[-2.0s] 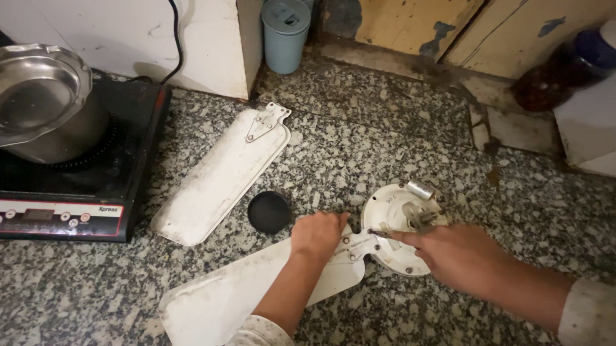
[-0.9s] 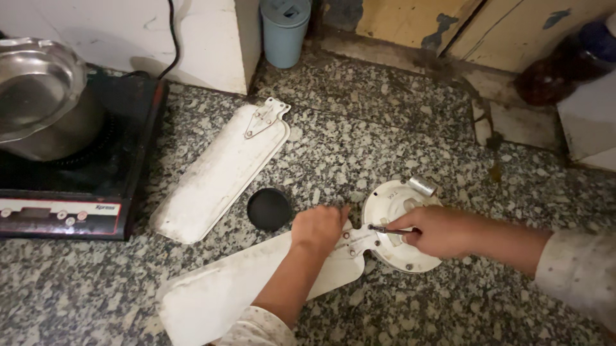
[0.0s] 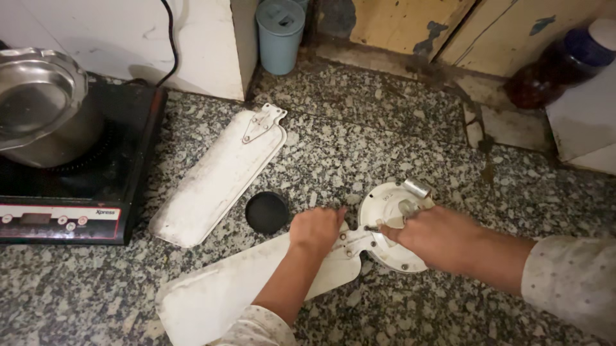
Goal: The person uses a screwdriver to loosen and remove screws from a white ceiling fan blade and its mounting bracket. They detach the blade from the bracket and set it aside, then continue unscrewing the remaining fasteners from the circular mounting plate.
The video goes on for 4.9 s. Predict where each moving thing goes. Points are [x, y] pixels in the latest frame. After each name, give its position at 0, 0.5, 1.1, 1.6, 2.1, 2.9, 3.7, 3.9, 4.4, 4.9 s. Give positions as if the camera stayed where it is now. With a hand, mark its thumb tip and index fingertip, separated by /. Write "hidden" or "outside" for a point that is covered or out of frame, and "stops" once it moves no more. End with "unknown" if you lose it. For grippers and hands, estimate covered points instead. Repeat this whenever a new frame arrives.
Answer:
black-handled screwdriver: [389, 230] [401, 233] [385, 227] [400, 234] [401, 237] [398, 232] [387, 227] [385, 227] [400, 233] [399, 235]
right hand: [427, 242]/[378, 225] [406, 242]/[388, 232] [403, 242]/[381, 232] [406, 249]/[382, 232] [411, 251]/[388, 234] [405, 243]/[390, 235] [421, 244]/[381, 226] [420, 230]/[377, 218] [398, 242]/[382, 231] [399, 245]/[379, 231]

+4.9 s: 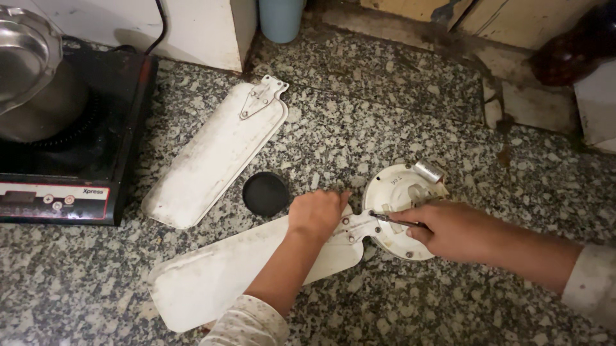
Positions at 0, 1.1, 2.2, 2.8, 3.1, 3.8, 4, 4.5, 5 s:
black-handled screwdriver: [406, 223] [395, 217] [416, 226] [406, 225] [406, 220] [393, 216] [405, 221] [394, 219] [394, 216]
right hand: [406, 233]/[385, 218] [444, 238]/[387, 215] [408, 235]/[404, 215] [418, 246]/[398, 219] [409, 231]/[394, 217] [437, 241]/[393, 216] [409, 233]/[394, 218] [408, 239]/[380, 215] [437, 228]/[386, 209]

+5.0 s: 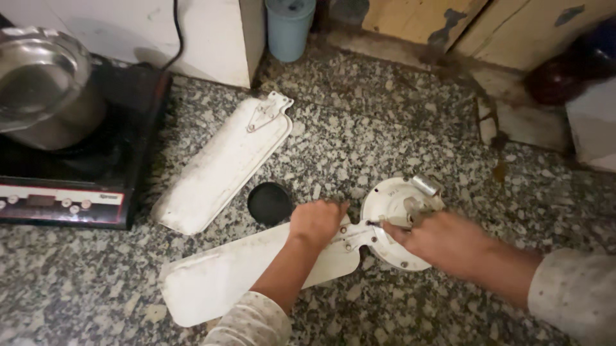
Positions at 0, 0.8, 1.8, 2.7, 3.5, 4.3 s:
black-handled screwdriver: [389, 226] [435, 250] [398, 238] [403, 238] [404, 229] [398, 224]
white fan blade: [258, 265] [272, 253] [256, 251] [256, 259] [257, 258] [256, 252]
left hand: [347, 206]/[330, 218] [356, 251]/[336, 198] [335, 274]/[342, 199] [338, 276]/[344, 201] stops
right hand: [429, 238]/[382, 220] [449, 252]/[427, 259] [403, 255]/[390, 232] [402, 249]/[393, 236] [398, 236]/[386, 223] [399, 232]/[400, 235]

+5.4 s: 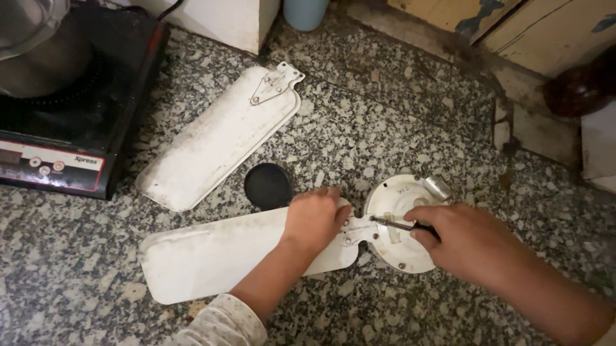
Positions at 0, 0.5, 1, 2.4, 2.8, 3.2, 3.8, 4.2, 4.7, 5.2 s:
right hand: [412, 236]/[411, 226] [411, 234]/[434, 241] [416, 247]/[435, 245] [422, 241]/[432, 236] [416, 240]/[440, 238] [418, 227]/[441, 235] [414, 228]/[435, 222] [413, 243]/[430, 225] [414, 237]/[414, 209] [414, 230]/[430, 219]

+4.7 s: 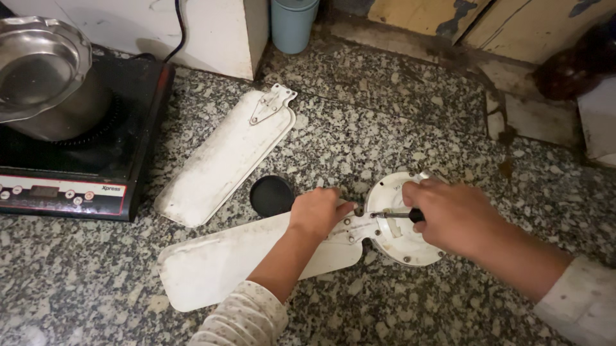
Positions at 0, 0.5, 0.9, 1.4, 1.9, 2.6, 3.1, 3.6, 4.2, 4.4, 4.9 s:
black-handled screwdriver: [410, 214] [403, 215] [401, 215] [410, 213] [411, 210] [414, 217] [403, 217] [400, 214] [399, 212] [397, 209] [401, 198]
left hand: [353, 207]/[334, 205] [353, 206]/[334, 206] [354, 206]/[336, 204] [354, 206]/[335, 206] [353, 206]/[335, 205] [353, 206]/[335, 205] [353, 206]/[335, 205] [353, 206]/[336, 205] [354, 209]/[337, 206] [358, 210]/[349, 196] [390, 214]/[393, 198]
right hand: [406, 226]/[404, 201] [405, 219]/[420, 208] [404, 210]/[430, 216] [420, 224]/[423, 206] [412, 223]/[425, 214] [427, 224]/[415, 213] [412, 224]/[424, 230] [405, 213]/[420, 210] [396, 207]/[408, 195] [392, 208]/[405, 198] [403, 209]/[405, 186]

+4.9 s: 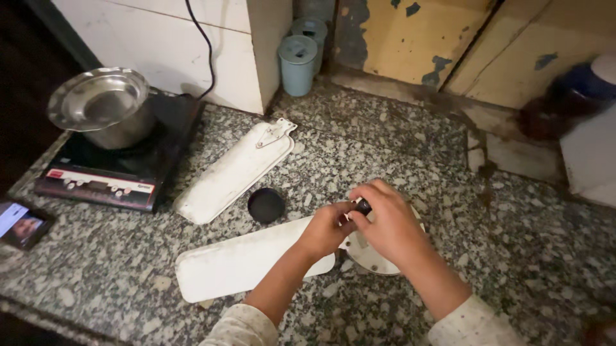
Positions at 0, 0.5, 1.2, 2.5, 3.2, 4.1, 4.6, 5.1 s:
black-handled screwdriver: [360, 209] [359, 207] [343, 208] [358, 214] [370, 219] [397, 212] [399, 208] [392, 209]
white fan blade: [254, 259] [254, 259] [254, 259] [254, 259] [254, 259] [260, 245] [280, 247] [280, 247]
left hand: [358, 226]/[361, 213] [354, 222]/[354, 217] [347, 226]/[351, 215] [355, 228]/[359, 211] [351, 240]/[355, 215] [344, 239]/[343, 230] [331, 212]/[332, 211] [310, 209]/[313, 205]
right hand: [351, 213]/[353, 194] [351, 215]/[360, 191] [340, 219]/[344, 195] [354, 221]/[355, 197] [360, 218]/[369, 211] [402, 213]/[407, 200] [410, 207]/[413, 199] [412, 208]/[411, 204]

